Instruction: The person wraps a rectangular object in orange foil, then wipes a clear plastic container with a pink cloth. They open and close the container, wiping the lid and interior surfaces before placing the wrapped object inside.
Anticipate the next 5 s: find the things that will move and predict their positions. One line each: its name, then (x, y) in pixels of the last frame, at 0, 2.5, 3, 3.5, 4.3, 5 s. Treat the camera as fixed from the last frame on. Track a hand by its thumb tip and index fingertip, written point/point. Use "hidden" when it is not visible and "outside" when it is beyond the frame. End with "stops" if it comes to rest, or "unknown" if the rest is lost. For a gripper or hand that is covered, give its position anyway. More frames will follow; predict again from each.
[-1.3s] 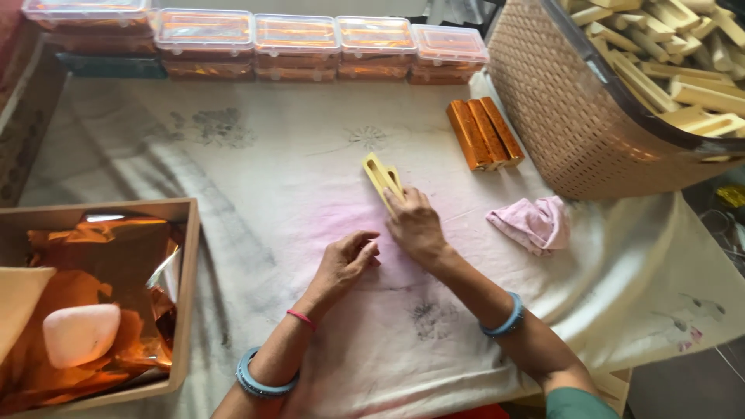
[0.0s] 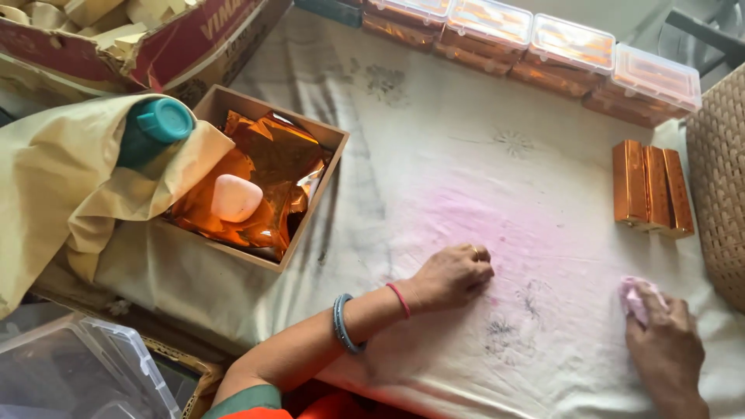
pink cloth: (639, 299) (531, 208) (531, 209) (551, 205) (611, 170) (507, 170)
clear plastic container with hinged lid: (76, 370) hidden hidden (389, 132) (510, 190) (485, 196)
right hand: (623, 309)/(638, 284) (509, 224)/(513, 195) (511, 225)/(516, 195) (527, 213)/(541, 194) (587, 180)/(593, 169) (488, 198)/(487, 177)

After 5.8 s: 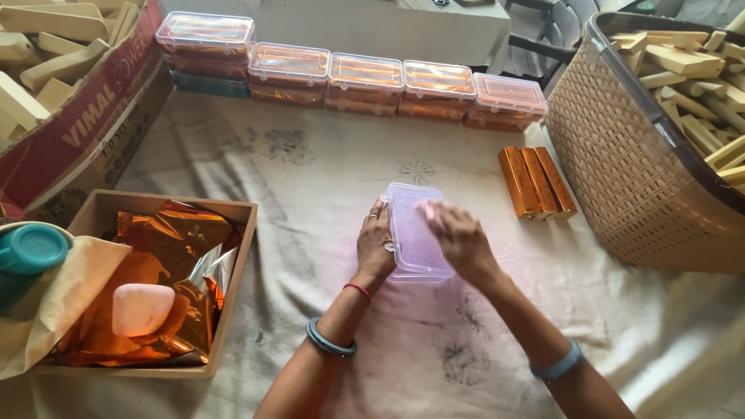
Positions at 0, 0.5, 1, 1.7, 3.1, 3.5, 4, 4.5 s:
pink cloth: (428, 212) (388, 216) (427, 183) (464, 227) (428, 181) (394, 206) (444, 186) (390, 218)
clear plastic container with hinged lid: (418, 233) (416, 228) (423, 232) (425, 225) (429, 239) (436, 244) (427, 243) (426, 234)
left hand: (393, 229)/(387, 200) (402, 232)/(389, 204) (399, 231)/(388, 196) (396, 216)/(379, 186) (373, 200)/(411, 191) (377, 201)/(407, 194) (388, 203)/(409, 191) (366, 198)/(403, 192)
right hand: (431, 223)/(431, 209) (396, 232)/(386, 214) (428, 189)/(417, 174) (461, 240)/(470, 229) (429, 199)/(424, 185) (397, 233)/(388, 210) (443, 206)/(443, 187) (409, 230)/(400, 226)

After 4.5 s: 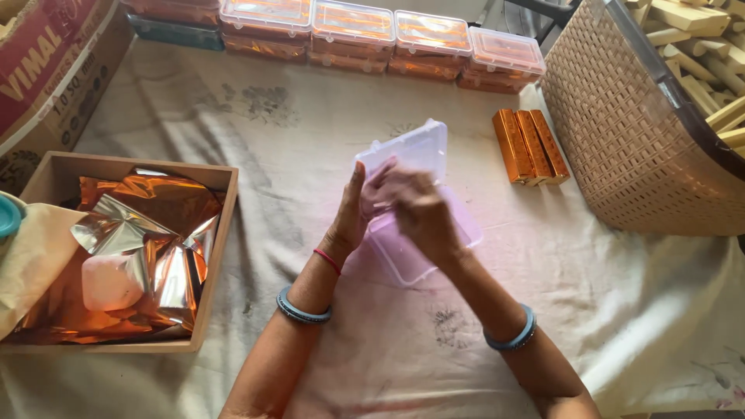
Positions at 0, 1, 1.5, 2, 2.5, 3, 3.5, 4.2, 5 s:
pink cloth: (380, 186) (436, 163) (411, 179) (398, 203) (393, 213) (388, 223) (407, 194) (408, 203) (409, 213)
clear plastic container with hinged lid: (417, 204) (417, 215) (371, 173) (386, 153) (434, 166) (403, 154) (415, 157) (433, 166) (414, 146)
left hand: (355, 165)/(393, 159) (381, 170)/(401, 159) (354, 165)/(358, 168) (367, 158)/(380, 151) (408, 190)/(417, 164) (380, 169)/(389, 162) (396, 176)/(398, 173) (417, 183)/(418, 166) (395, 173)/(400, 164)
right hand: (399, 200)/(389, 195) (440, 164)/(441, 154) (412, 190)/(403, 177) (365, 225)/(358, 210) (407, 194)/(423, 182) (385, 229)/(374, 219) (397, 190)/(402, 166) (422, 185)/(421, 180) (397, 233)/(386, 236)

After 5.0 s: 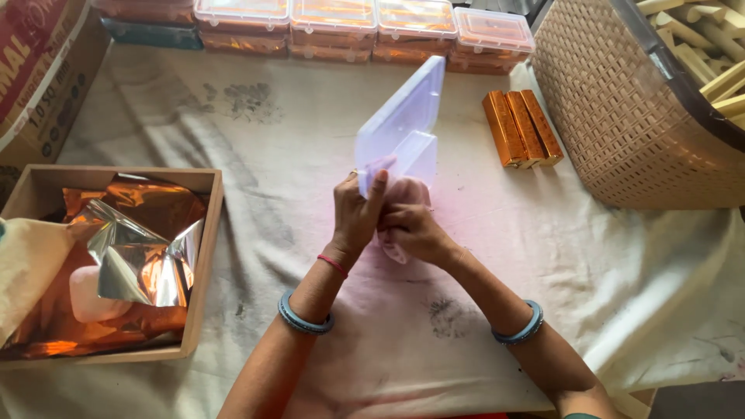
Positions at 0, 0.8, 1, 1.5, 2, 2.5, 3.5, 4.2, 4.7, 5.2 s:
pink cloth: (403, 209) (402, 184) (395, 184) (416, 178) (423, 163) (423, 182) (419, 172) (378, 235) (416, 177) (422, 190)
clear plastic container with hinged lid: (402, 142) (393, 149) (379, 139) (396, 157) (405, 164) (416, 159) (414, 154) (421, 160) (333, 152) (353, 153)
left hand: (383, 171)/(389, 161) (379, 171)/(389, 162) (361, 167)/(375, 159) (383, 176)/(392, 167) (390, 185)/(392, 173) (397, 185)/(403, 169) (391, 178)/(392, 165) (380, 181)/(384, 158) (302, 170)/(316, 157) (318, 167)/(336, 159)
right hand: (391, 230)/(380, 234) (400, 190)/(403, 175) (374, 220)/(382, 181) (405, 178)/(411, 171) (408, 168)/(416, 157) (421, 172)/(424, 173) (408, 185)/(407, 174) (379, 245)/(373, 234) (417, 188)/(412, 183) (416, 198)/(421, 177)

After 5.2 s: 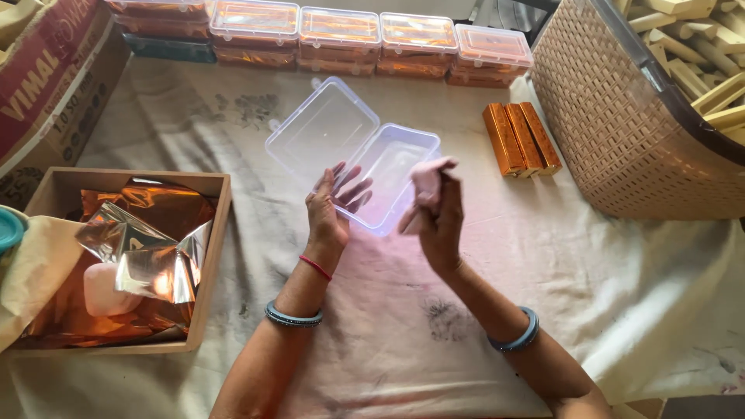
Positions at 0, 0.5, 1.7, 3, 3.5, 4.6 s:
pink cloth: (424, 192) (478, 150) (378, 245) (428, 202) (438, 195) (422, 212)
clear plastic container with hinged lid: (359, 157) (390, 168) (366, 148) (399, 173) (404, 180) (399, 169)
left hand: (325, 170)/(343, 163) (360, 178)/(376, 173) (349, 178)/(353, 164) (378, 199)/(386, 181) (380, 200)/(392, 203) (388, 205)/(398, 186)
right hand: (418, 200)/(423, 179) (486, 159)/(478, 148) (399, 220)/(379, 223) (420, 193)/(424, 178) (433, 189)/(431, 175) (415, 206)/(426, 202)

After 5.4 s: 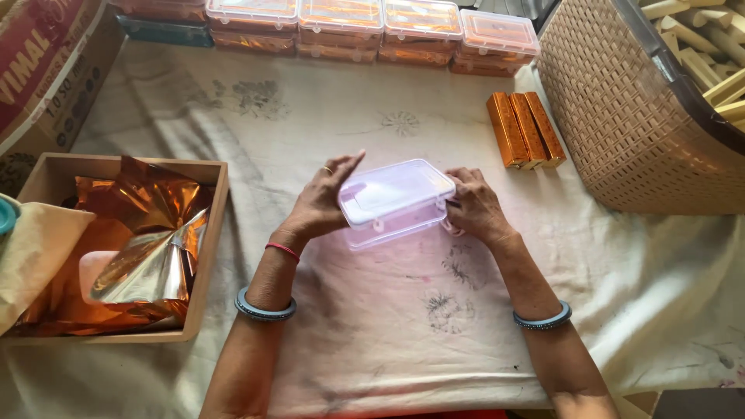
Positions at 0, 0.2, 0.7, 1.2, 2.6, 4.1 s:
pink cloth: (452, 216) (469, 177) (404, 175) (383, 180) (441, 201) (446, 182)
clear plastic container with hinged lid: (396, 203) (400, 209) (398, 210) (405, 207) (405, 210) (411, 213)
left hand: (371, 219)/(363, 152) (372, 245)/(367, 157) (379, 226)/(351, 149) (373, 222)/(345, 149) (379, 220)/(368, 166) (383, 217)/(366, 167)
right hand: (438, 205)/(439, 178) (459, 176)/(462, 171) (391, 196)/(395, 174) (382, 188)/(382, 180) (435, 209)/(432, 203) (436, 179)/(443, 176)

